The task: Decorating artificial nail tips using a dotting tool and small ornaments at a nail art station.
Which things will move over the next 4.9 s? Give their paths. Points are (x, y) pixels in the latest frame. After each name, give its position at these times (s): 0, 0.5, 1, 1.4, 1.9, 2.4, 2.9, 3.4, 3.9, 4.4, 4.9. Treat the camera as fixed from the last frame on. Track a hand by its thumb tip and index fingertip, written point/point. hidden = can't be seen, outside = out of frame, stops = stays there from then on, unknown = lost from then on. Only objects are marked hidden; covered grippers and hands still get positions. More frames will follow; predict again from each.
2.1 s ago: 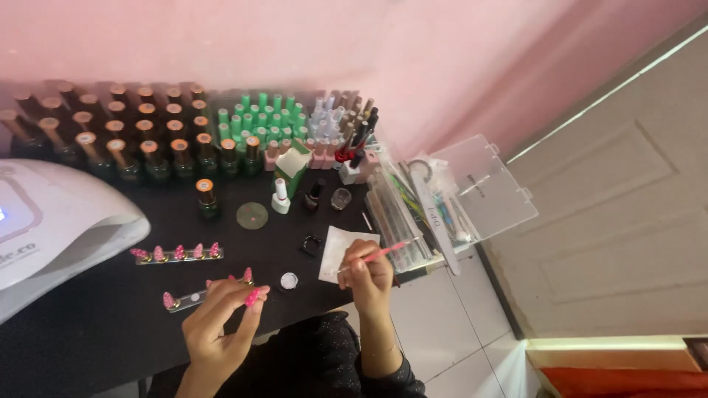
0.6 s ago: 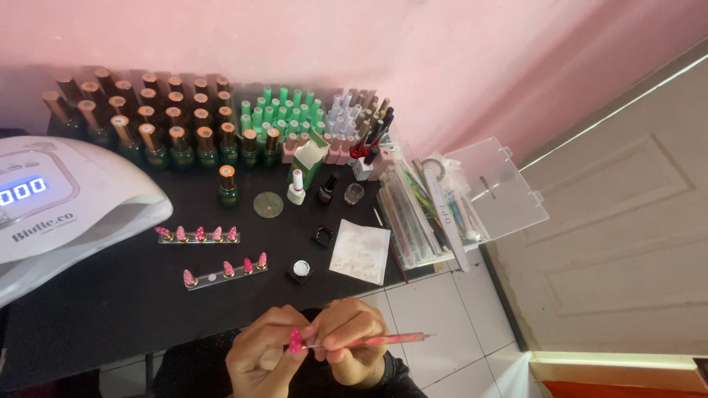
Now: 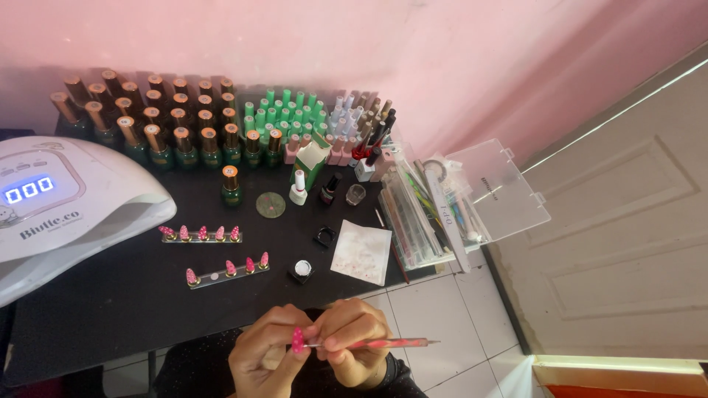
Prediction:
pink dotting tool: (373, 344) (374, 346) (374, 349) (374, 348) (373, 348) (373, 350) (373, 352) (373, 354) (374, 354) (376, 355) (372, 321)
right hand: (332, 346)/(330, 346) (331, 348)/(329, 348) (328, 350)/(327, 350) (328, 351)/(327, 352) (329, 349)/(327, 349) (326, 350)/(327, 350) (326, 351)/(327, 352) (327, 350)/(329, 353) (326, 353)/(328, 353) (329, 353)/(330, 355) (341, 334)/(336, 334)

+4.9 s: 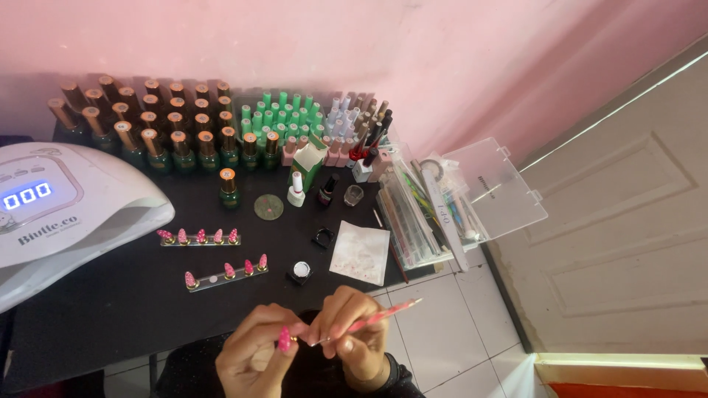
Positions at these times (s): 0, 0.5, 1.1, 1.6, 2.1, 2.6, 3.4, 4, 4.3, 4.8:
pink dotting tool: (368, 321) (367, 310) (328, 258) (321, 260) (321, 258) (320, 256) (358, 259) (390, 333) (390, 336) (391, 344)
hot pink polka-dot nail tip: (284, 338) (287, 337) (262, 325) (262, 326) (261, 326) (261, 327) (277, 324) (300, 347) (304, 349) (308, 352)
left hand: (295, 338)/(308, 335) (299, 334)/(303, 331) (271, 322)/(278, 321) (272, 322)/(276, 320) (271, 323)/(277, 322) (271, 323)/(275, 322) (288, 320)/(288, 318) (312, 337)/(310, 339) (316, 338)/(315, 335) (319, 341)/(315, 341)
right hand: (338, 334)/(332, 335) (347, 324)/(334, 322) (302, 261)/(307, 266) (295, 263)/(303, 266) (298, 261)/(305, 266) (296, 262)/(301, 263) (336, 266)/(330, 276) (359, 347)/(342, 338) (355, 348)/(339, 339) (355, 355)/(342, 346)

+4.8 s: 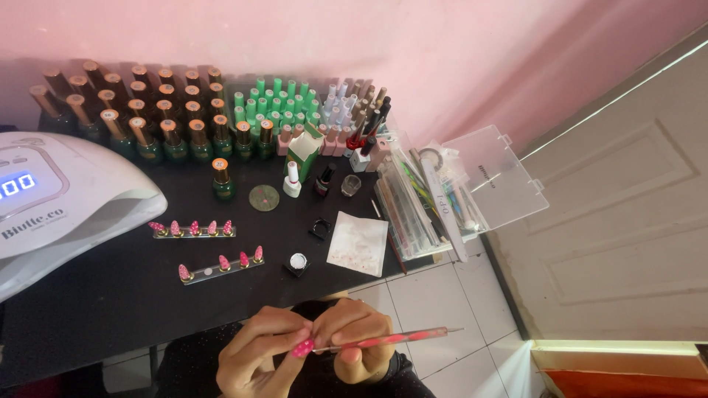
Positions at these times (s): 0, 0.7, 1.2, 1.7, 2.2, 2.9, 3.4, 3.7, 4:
pink dotting tool: (388, 339) (389, 341) (389, 342) (389, 342) (390, 343) (358, 245) (326, 251) stops
hot pink polka-dot nail tip: (303, 348) (304, 351) (302, 353) (301, 353) (301, 354) (276, 335) (261, 323) stops
left hand: (314, 337)/(310, 337) (314, 340)/(311, 337) (314, 341)/(309, 340) (313, 344)/(308, 341) (314, 343)/(309, 343) (283, 330)/(290, 326) (271, 316)/(277, 315) stops
right hand: (351, 351)/(337, 341) (348, 352)/(336, 340) (347, 353)/(334, 341) (349, 352)/(336, 342) (349, 352)/(336, 342) (330, 243)/(330, 249) (301, 253)/(306, 253) stops

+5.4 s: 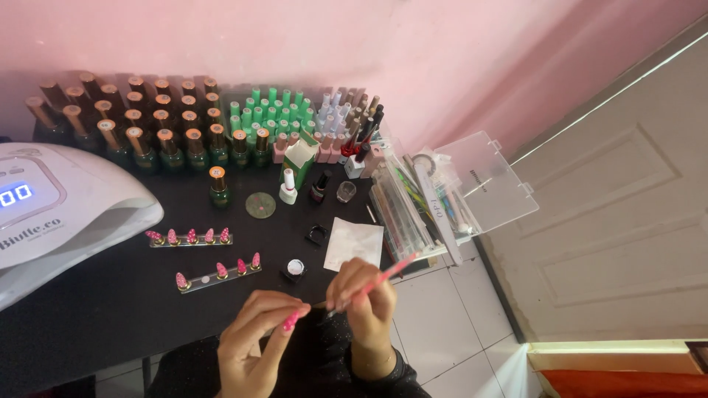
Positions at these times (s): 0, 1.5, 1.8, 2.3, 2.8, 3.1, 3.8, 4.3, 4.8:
pink dotting tool: (373, 284) (382, 321) (381, 321) (382, 321) (382, 321) (382, 321) (382, 323) (382, 314) (383, 317)
hot pink polka-dot nail tip: (291, 322) (309, 334) (310, 332) (309, 334) (308, 334) (308, 335) (308, 338) (312, 342) (311, 342)
left hand: (294, 321)/(307, 312) (307, 334)/(319, 326) (308, 331)/(320, 326) (308, 332)/(319, 327) (306, 335)/(317, 327) (306, 335)/(317, 327) (306, 337)/(317, 329) (305, 340)/(323, 332) (303, 340)/(323, 332)
right hand: (357, 290)/(343, 300) (339, 334)/(329, 324) stops

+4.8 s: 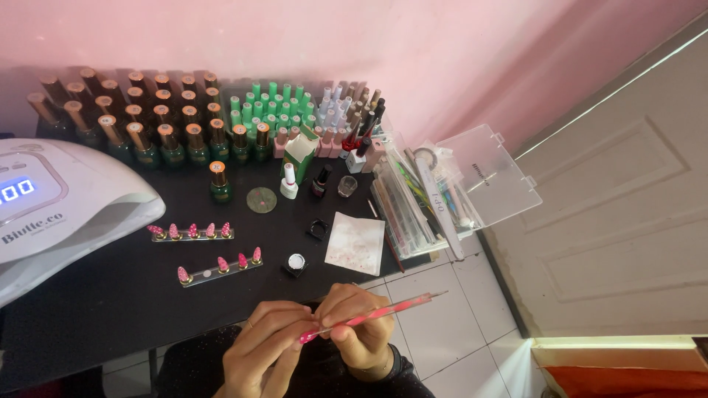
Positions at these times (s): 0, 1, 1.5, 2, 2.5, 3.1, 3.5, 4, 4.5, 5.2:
pink dotting tool: (381, 312) (380, 315) (379, 315) (379, 316) (380, 319) (361, 249) (324, 248) (317, 246) stops
hot pink polka-dot nail tip: (309, 336) (307, 337) (306, 338) (306, 341) (306, 343) (264, 324) (258, 320) stops
left hand: (300, 334)/(321, 326) (300, 334)/(320, 326) (297, 334)/(319, 326) (300, 338)/(319, 330) (299, 340)/(318, 332) (264, 316)/(273, 312) (258, 312)/(262, 310) stops
right hand: (335, 328)/(324, 321) (332, 327)/(323, 322) (333, 328)/(324, 321) (335, 330)/(324, 323) (335, 333)/(325, 328) (330, 251)/(329, 264) (297, 251)/(301, 258) stops

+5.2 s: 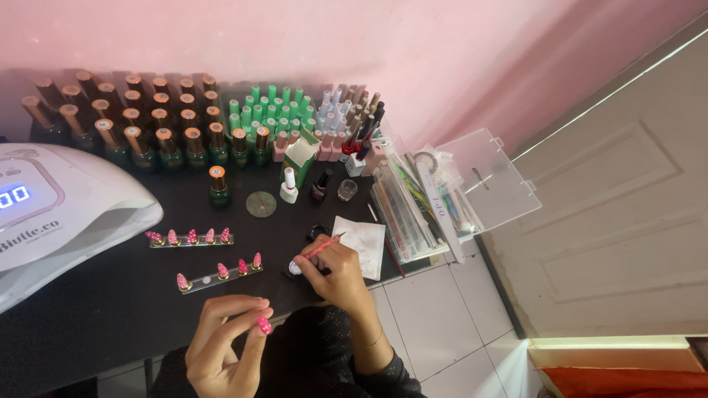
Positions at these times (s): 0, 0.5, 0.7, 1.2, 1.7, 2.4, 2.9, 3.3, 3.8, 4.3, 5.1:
pink dotting tool: (321, 249) (346, 242) (372, 260) (394, 327) (389, 330) (388, 333) (386, 333) (385, 334) (385, 337) (382, 347) (383, 349)
hot pink polka-dot nail tip: (264, 326) (276, 323) (290, 325) (310, 343) (309, 345) (309, 345) (308, 346) (307, 347) stops
left hand: (265, 318)/(270, 317) (277, 315)/(285, 316) (288, 318)/(300, 314) (316, 338)/(324, 334) (314, 339)/(324, 335) (314, 341)/(322, 337) (313, 341)/(321, 337) (313, 344)/(321, 339) (311, 345)/(321, 338) stops
right hand: (296, 257)/(301, 262) (322, 249)/(319, 259) (352, 265)/(341, 277) (358, 340)/(342, 333) (350, 343)/(335, 333) (343, 343)/(334, 333) (340, 343)/(332, 333) (340, 343)/(330, 333) (339, 344)/(331, 334) (342, 354)/(330, 341) (342, 355)/(332, 339)

